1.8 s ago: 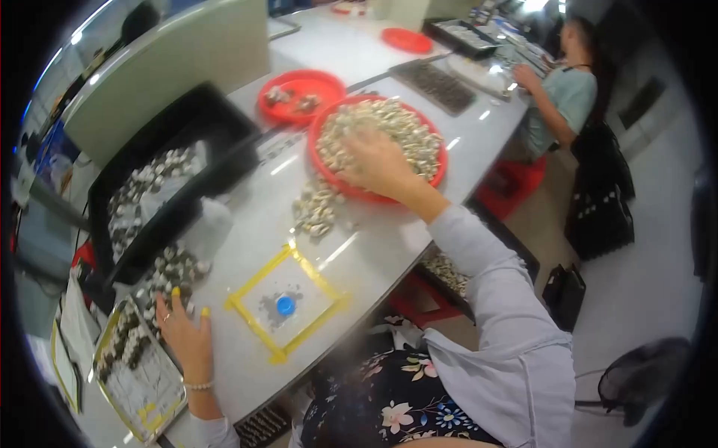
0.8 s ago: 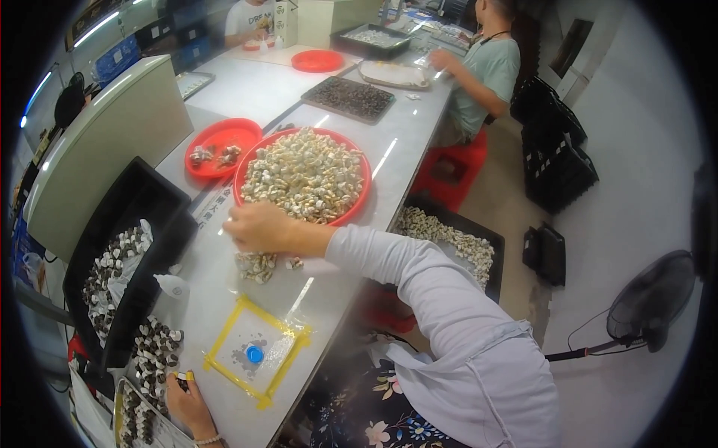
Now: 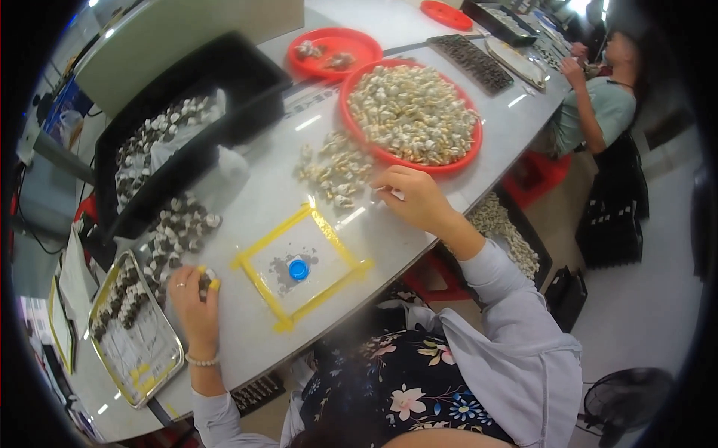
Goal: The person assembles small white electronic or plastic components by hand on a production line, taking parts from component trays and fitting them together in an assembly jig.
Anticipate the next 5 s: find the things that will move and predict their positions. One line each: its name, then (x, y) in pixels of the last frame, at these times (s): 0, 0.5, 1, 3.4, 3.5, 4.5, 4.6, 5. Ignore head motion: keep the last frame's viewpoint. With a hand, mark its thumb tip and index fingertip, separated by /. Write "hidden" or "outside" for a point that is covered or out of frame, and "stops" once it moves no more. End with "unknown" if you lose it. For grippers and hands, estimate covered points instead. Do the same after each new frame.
dark and white base piece: (206, 282) (208, 298) (263, 311) (291, 306) (293, 304) (118, 337) stops
small white and gold part: hidden hidden (312, 252) (293, 299) (295, 298) (114, 330) stops
small white and gold part: hidden hidden hidden hidden hidden (358, 202) (342, 221) (302, 267)
left hand: (211, 284)/(198, 271) (210, 299)/(199, 283) (265, 310)/(269, 297) (298, 307)/(293, 300) (298, 307)/(292, 301) (127, 328)/(113, 325) (156, 318)/(137, 308) (209, 304)/(206, 292)
right hand: (382, 195)/(374, 185) (342, 218)/(333, 204) (330, 250)/(315, 240) (316, 297)/(299, 287) (316, 297)/(298, 287) (365, 219)/(356, 204) (355, 235)/(343, 220) (314, 270)/(300, 260)

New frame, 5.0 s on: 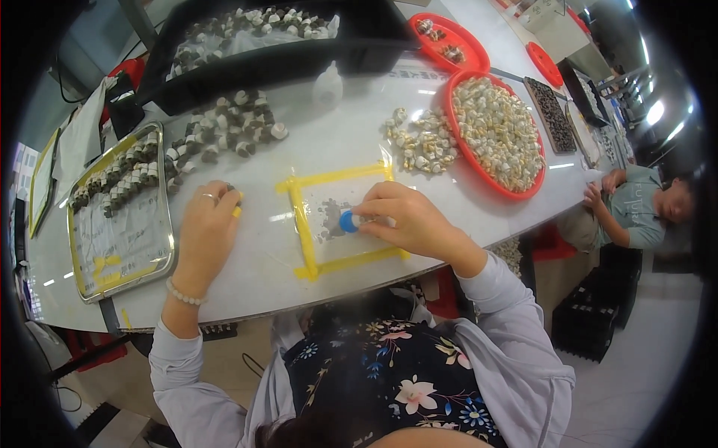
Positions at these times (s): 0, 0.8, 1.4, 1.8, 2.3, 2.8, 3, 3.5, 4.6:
dark and white base piece: (215, 213) (213, 222) (209, 233) (229, 265) (278, 272) (267, 273) (262, 273) (281, 258) (329, 248)
left hand: (231, 214)/(235, 199) (217, 236)/(208, 213) (212, 241)/(208, 221) (210, 254)/(218, 230) (247, 258)/(274, 249) (240, 242)/(255, 262) (238, 246)/(251, 265) (267, 249)/(287, 241) (323, 252)/(326, 238)
right hand: (368, 228)/(360, 212) (364, 227)/(356, 215) (364, 223)/(354, 205) (354, 227)/(346, 215) (345, 226)/(344, 221) (346, 226)/(344, 216) (341, 228)/(340, 221) (363, 225)/(355, 213) (368, 224)/(358, 205)

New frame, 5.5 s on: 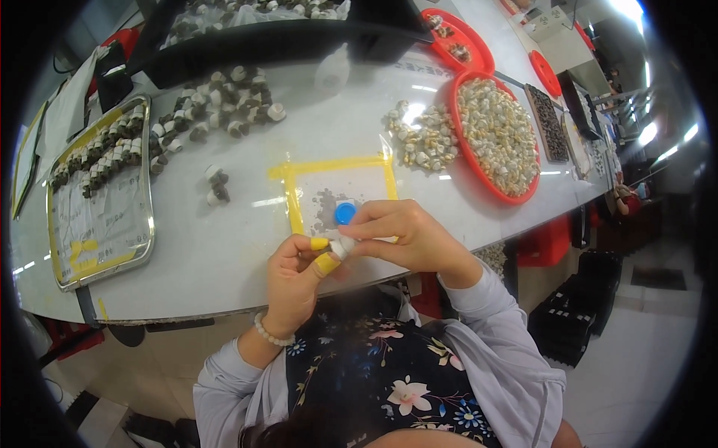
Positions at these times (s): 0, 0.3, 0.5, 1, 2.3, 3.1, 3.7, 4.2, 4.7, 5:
dark and white base piece: (335, 249) (346, 248) (255, 241) (68, 217) (85, 193) (85, 193) (85, 193) (85, 193) hidden hidden
small white and gold part: (348, 243) (361, 243) (271, 223) (64, 207) (83, 183) (83, 183) (83, 183) (83, 183) hidden hidden
dark and white base piece: (218, 195) (218, 195) (218, 195) (218, 195) (222, 211) (299, 234) (329, 238) (332, 241) (267, 240) (74, 231)
small white and gold part: hidden hidden hidden hidden (348, 210) (355, 206) (347, 230) (345, 236) (283, 228) (202, 213)
left hand: (331, 258)/(326, 244) (331, 256)/(325, 243) (255, 248)/(239, 234) (81, 208)/(71, 201) (229, 221)/(220, 201) (292, 244)/(290, 218) (320, 247)/(318, 225) (324, 250)/(323, 231) (258, 249)/(246, 228) (83, 224)/(72, 220)
right hand: (359, 249)/(343, 227) (373, 243)/(361, 217) (425, 175)/(429, 156) (430, 169)/(430, 156) (364, 220)/(354, 211) (370, 215)/(357, 196) (362, 238)/(347, 216) (357, 243)/(344, 225) (432, 183)/(430, 165) (433, 182)/(435, 168)

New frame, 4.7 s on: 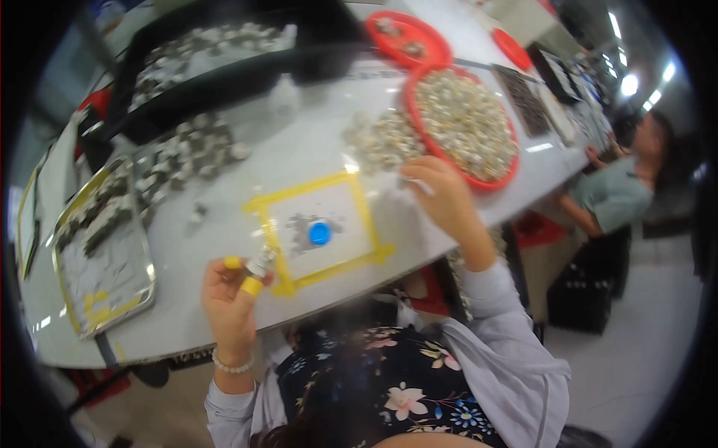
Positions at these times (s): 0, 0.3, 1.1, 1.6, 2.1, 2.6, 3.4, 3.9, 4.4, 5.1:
dark and white base piece: (257, 267) (85, 277) (88, 243) stops
small white and gold part: (266, 254) (195, 249) (85, 234) stops
dark and white base piece: (197, 213) (197, 213) (197, 213) (207, 230) (260, 263) (300, 267) (308, 261) (309, 261) (309, 259) (313, 264)
small white and gold part: hidden (415, 175) (369, 219) (340, 230) (333, 229) (327, 229) (331, 240) (332, 234) (332, 228) (323, 260)
left hand: (251, 275)/(238, 257) (95, 268)/(84, 265) (202, 223)/(191, 198) (212, 240)/(210, 221) (259, 272)/(255, 244) (294, 271)/(295, 253) (306, 270)/(304, 250) (306, 272)/(303, 252) (308, 273)/(304, 251) (314, 273)/(310, 254)
right hand: (412, 188)/(407, 171) (415, 187)/(414, 172) (381, 223)/(374, 210) (356, 231)/(344, 218) (346, 239)/(334, 232) (345, 235)/(330, 220) (344, 247)/(329, 230) (347, 238)/(327, 226) (346, 236)/(335, 217) (339, 263)/(322, 247)

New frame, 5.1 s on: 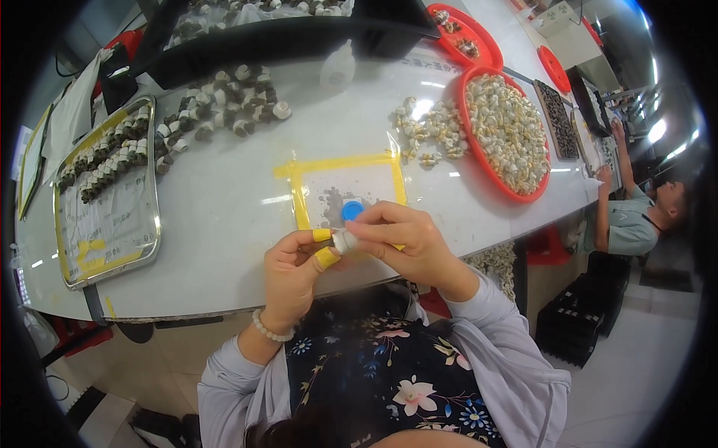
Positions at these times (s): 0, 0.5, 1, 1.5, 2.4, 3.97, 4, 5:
dark and white base piece: (339, 242) (330, 243) (63, 223) hidden hidden (78, 200) stops
small white and gold part: (351, 239) (348, 238) hidden hidden hidden (76, 189) stops
dark and white base piece: hidden hidden hidden hidden (196, 162) (294, 238) (295, 238) (327, 234)
small white and gold part: hidden hidden hidden (398, 187) hidden hidden hidden (349, 223)
left hand: (332, 252)/(330, 231) (315, 250)/(312, 233) (73, 218)/(65, 214) (114, 181)/(102, 164) (204, 166)/(204, 147) (278, 235)/(298, 221) (278, 235)/(299, 223) (321, 244)/(321, 221)
right hand: (362, 245)/(348, 225) (401, 195)/(400, 176) (430, 163)/(431, 146) (406, 201)/(401, 190) (372, 204)/(375, 200) (367, 218)/(368, 213) (367, 217)/(368, 213) (360, 231)/(346, 209)

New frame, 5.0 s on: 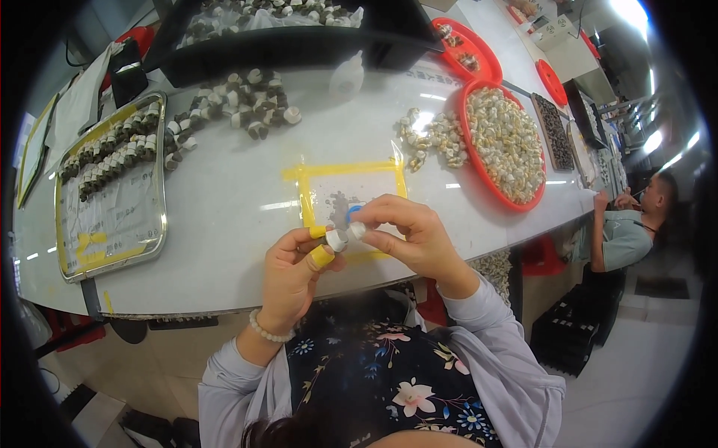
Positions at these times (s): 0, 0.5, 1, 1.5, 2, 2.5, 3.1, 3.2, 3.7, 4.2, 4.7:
dark and white base piece: (333, 240) (341, 247) (257, 234) (66, 208) hidden hidden hidden hidden hidden hidden hidden
small white and gold part: (356, 230) (352, 242) (272, 223) hidden hidden hidden hidden hidden hidden hidden hidden
dark and white base piece: hidden hidden hidden hidden hidden hidden (297, 234) (300, 235) (322, 240) (338, 241) (342, 243)
small white and gold part: hidden hidden hidden hidden (410, 188) (389, 201) (359, 216) (360, 216) (364, 217) (369, 217) (358, 236)
left hand: (327, 250)/(328, 227) (336, 258)/(334, 239) (252, 247)/(243, 227) (71, 204)/(64, 203) (176, 167)/(166, 140) (252, 157)/(253, 138) (284, 229)/(300, 222) (285, 232)/(302, 223) (312, 248)/(315, 229) (330, 252)/(330, 230) (334, 254)/(331, 234)
right hand: (366, 237)/(354, 216) (363, 251)/(349, 231) (424, 172)/(428, 159) (427, 176)/(424, 161) (418, 198)/(417, 184) (399, 211)/(394, 195) (376, 225)/(363, 213) (374, 226)/(361, 215) (375, 225)/(361, 213) (379, 227)/(367, 208) (369, 243)/(356, 224)

